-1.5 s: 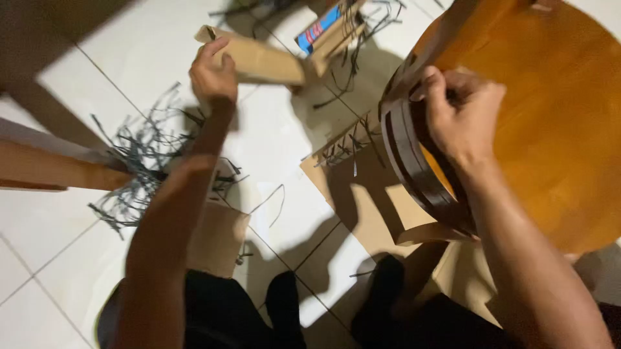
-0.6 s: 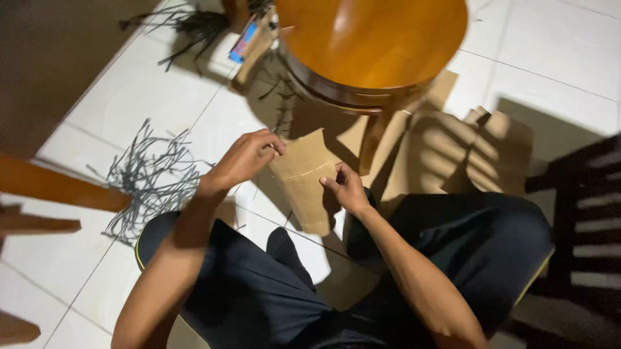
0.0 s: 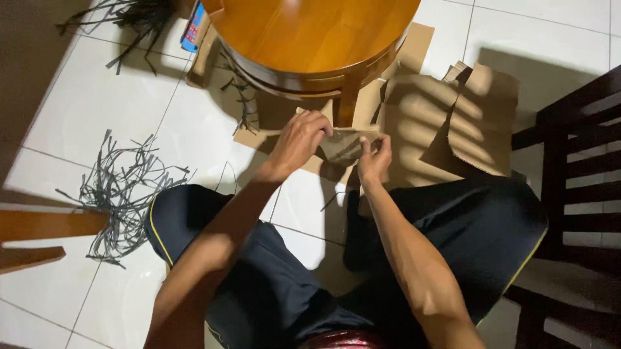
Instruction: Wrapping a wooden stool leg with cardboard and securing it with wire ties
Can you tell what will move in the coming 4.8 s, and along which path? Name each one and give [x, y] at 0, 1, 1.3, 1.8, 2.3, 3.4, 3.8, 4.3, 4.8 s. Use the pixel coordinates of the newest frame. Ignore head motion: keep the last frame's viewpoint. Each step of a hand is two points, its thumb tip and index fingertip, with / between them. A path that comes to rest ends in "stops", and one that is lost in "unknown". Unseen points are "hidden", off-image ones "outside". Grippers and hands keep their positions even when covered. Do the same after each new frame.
brown cardboard wrapping piece: [347, 145] [353, 116] [348, 119] [351, 123] [323, 127] [322, 130] [318, 129] [324, 151] [323, 132]
round wooden stool: [312, 34] [312, 34] [312, 34] [318, 20] [315, 16] stops
left hand: [322, 133]/[326, 135] [327, 124]/[322, 102] [302, 97]/[289, 71] [307, 107]/[290, 61] [267, 102]/[258, 52] [314, 139]/[304, 121] [358, 244]/[351, 232] [341, 233]/[339, 219] [323, 264]/[326, 242]
right hand: [362, 138]/[374, 137] [335, 133]/[362, 104] [330, 117]/[352, 100] [329, 125]/[365, 109] [303, 131]/[336, 114] [314, 125]/[328, 96] [314, 121]/[325, 97] [306, 153]/[317, 135] [311, 112]/[333, 94]

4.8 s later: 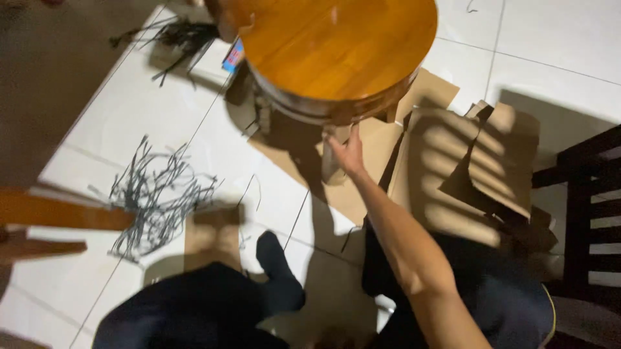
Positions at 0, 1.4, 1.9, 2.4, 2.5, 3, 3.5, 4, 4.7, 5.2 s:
brown cardboard wrapping piece: [334, 155] [335, 156] [333, 160] [336, 154] [336, 155] [341, 163] [337, 167] [341, 166] [344, 162] [339, 155]
left hand: [329, 285]/[334, 263] [349, 145]/[330, 128] [347, 146]/[336, 136] [353, 145]/[337, 134] [352, 146]/[335, 136] [351, 159]/[331, 147] [344, 161]/[324, 154] [357, 165]/[333, 146] [354, 160]/[334, 153] [345, 171]/[317, 147]
right hand: [323, 136]/[345, 120] [337, 149]/[344, 130] [335, 153]/[344, 139] [344, 162]/[354, 156] [337, 191]/[344, 186] [321, 195]/[330, 187] [333, 194]/[342, 183] [341, 192]/[339, 184] [330, 179]/[344, 165] [332, 179]/[358, 152]

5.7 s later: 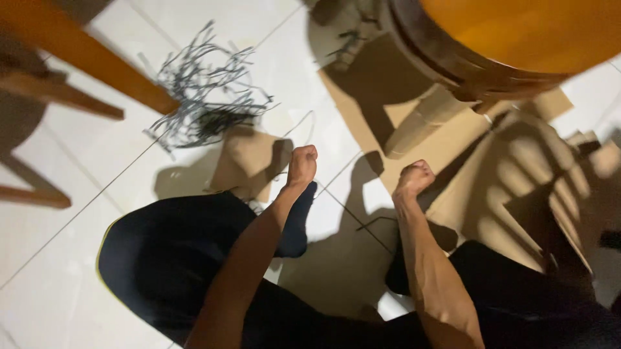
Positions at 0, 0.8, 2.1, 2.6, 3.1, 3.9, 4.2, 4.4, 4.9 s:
brown cardboard wrapping piece: [427, 119] [427, 119] [427, 119] [427, 119] [427, 119] [433, 134] [439, 132] [440, 133] [449, 136]
dark grey wire tie: hidden hidden hidden [140, 66] [340, 46] [436, 121] [442, 124] stops
left hand: [310, 159]/[314, 164] [262, 207]/[268, 180] [201, 128]/[199, 123] [151, 75]/[154, 76] [349, 49]/[346, 44] [437, 121]/[423, 106] [431, 119]/[418, 112] [431, 121]/[416, 114] [443, 118]/[434, 107]
right hand: [417, 166]/[410, 169] [347, 246]/[305, 266] [351, 205]/[342, 196] [425, 169]/[416, 146] [429, 138]/[442, 94] [477, 140]/[482, 130] [449, 130]/[458, 117] [449, 123]/[460, 114] [448, 123]/[459, 100]

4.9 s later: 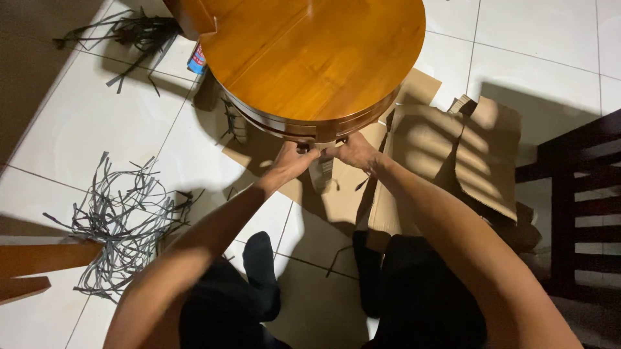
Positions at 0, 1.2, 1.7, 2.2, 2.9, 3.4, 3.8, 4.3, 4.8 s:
dark grey wire tie: [323, 151] [320, 148] [317, 149] [315, 164] [323, 162] [326, 160] [326, 160] [323, 159] [316, 166]
left hand: [318, 149]/[312, 141] [297, 135]/[295, 145] [306, 147]/[303, 155] [306, 171]/[303, 175] [322, 182]/[316, 187] [320, 187]/[314, 194] [330, 192]/[325, 197] [327, 197]/[324, 201] [328, 197]/[323, 202]
right hand: [322, 153]/[323, 131] [321, 147]/[321, 132] [328, 159]/[331, 158] [330, 167]/[328, 163] [335, 166]/[331, 157] [338, 141]/[339, 141] [333, 149]/[330, 147] [334, 151]/[328, 140] [328, 166]/[321, 162]

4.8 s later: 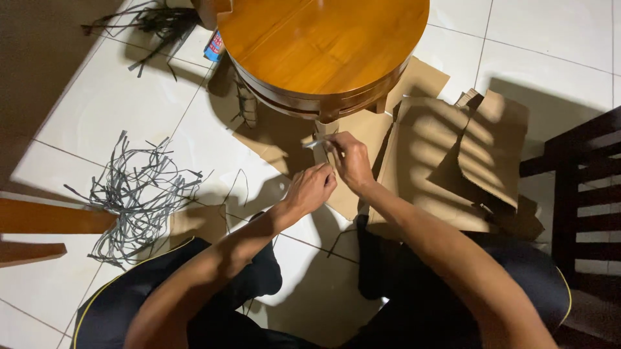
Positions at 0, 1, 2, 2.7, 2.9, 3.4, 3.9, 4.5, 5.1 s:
dark grey wire tie: [321, 144] [339, 145] [335, 137] [334, 140] [336, 140] [325, 127] stops
left hand: [331, 176]/[326, 181] [334, 154]/[327, 156] [324, 146]/[326, 137] [330, 134]/[326, 145] [332, 136]/[332, 139] [297, 125]/[304, 130] [307, 123]/[311, 129] [326, 128]/[321, 132] [320, 129]/[318, 133]
right hand: [332, 145]/[326, 140] [340, 151]/[335, 149] [335, 142]/[339, 142] [336, 145]/[335, 144] [336, 140]/[334, 140] [360, 114]/[350, 117] [348, 113]/[346, 110] [350, 112]/[347, 110] [335, 128]/[336, 133]

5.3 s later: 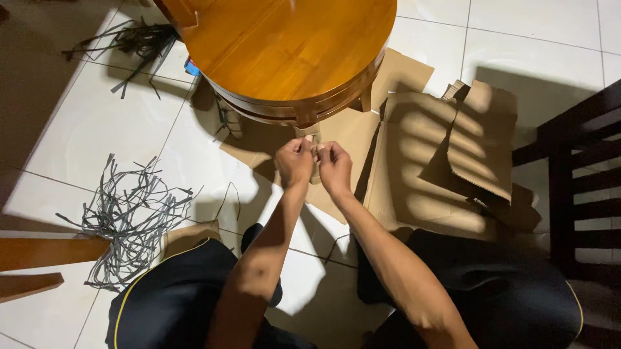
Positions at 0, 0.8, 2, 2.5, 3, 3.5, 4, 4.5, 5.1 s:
dark grey wire tie: [315, 147] [314, 153] [314, 143] [309, 151] [321, 140] [320, 138] [319, 134] [331, 133] [331, 133]
left hand: [308, 138]/[308, 142] [316, 145]/[313, 141] [314, 144]/[314, 140] [310, 143]/[309, 141] [309, 146]/[309, 137] [312, 146]/[310, 144] [302, 144]/[301, 141] [278, 203]/[272, 198] [205, 235]/[197, 233]
right hand: [321, 146]/[317, 152] [318, 148]/[320, 138] [315, 140]/[311, 139] [310, 148]/[307, 140] [315, 139]/[311, 137] [315, 138]/[311, 139] [330, 129]/[327, 137] [333, 202]/[337, 203] [300, 227]/[298, 217]

